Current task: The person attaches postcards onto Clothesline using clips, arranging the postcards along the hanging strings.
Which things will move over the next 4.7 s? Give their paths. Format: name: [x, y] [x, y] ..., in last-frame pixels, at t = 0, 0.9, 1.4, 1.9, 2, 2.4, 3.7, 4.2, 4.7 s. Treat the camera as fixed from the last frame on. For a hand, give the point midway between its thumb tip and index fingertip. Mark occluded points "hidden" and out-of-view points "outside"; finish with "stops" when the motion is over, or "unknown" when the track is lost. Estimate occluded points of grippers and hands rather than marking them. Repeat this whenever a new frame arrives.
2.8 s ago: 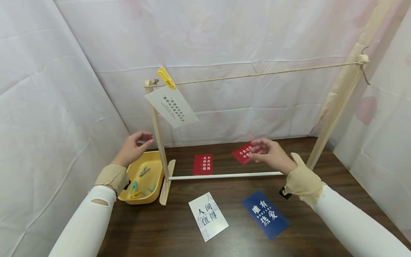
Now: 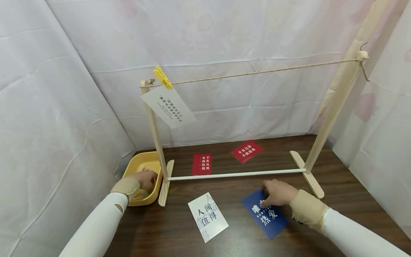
dark blue postcard: [265, 213] [265, 213] [265, 212] [266, 211] [266, 210] [265, 209] [262, 200] [258, 196] [252, 188]
light blue clothespin: hidden hidden hidden hidden hidden [151, 188] [147, 177] [147, 172] [145, 163]
left hand: [150, 189] [145, 194] [144, 196] [145, 196] [144, 195] [145, 191] [143, 179] [143, 174] [141, 163]
right hand: [262, 201] [261, 211] [261, 210] [263, 207] [263, 206] [263, 207] [258, 192] [254, 189] [252, 183]

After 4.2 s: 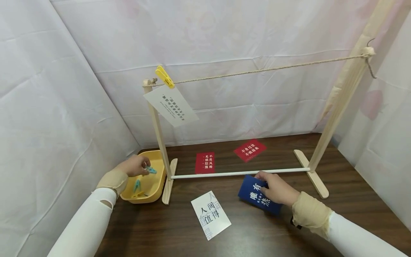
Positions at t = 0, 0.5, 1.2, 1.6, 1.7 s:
dark blue postcard: [261, 195] [255, 187] [252, 177] [249, 172] [248, 171]
light blue clothespin: [151, 171] [149, 162] [147, 150] [146, 145] [145, 144]
left hand: [147, 172] [144, 162] [142, 151] [141, 144] [141, 143]
right hand: [257, 188] [255, 182] [254, 173] [252, 168] [251, 167]

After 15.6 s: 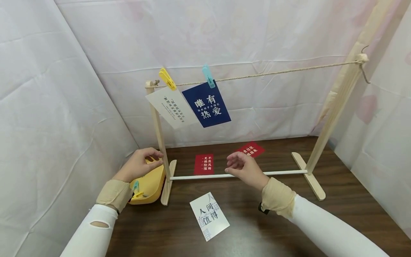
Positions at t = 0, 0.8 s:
left hand: [161, 160] [153, 175]
right hand: [226, 167] [217, 187]

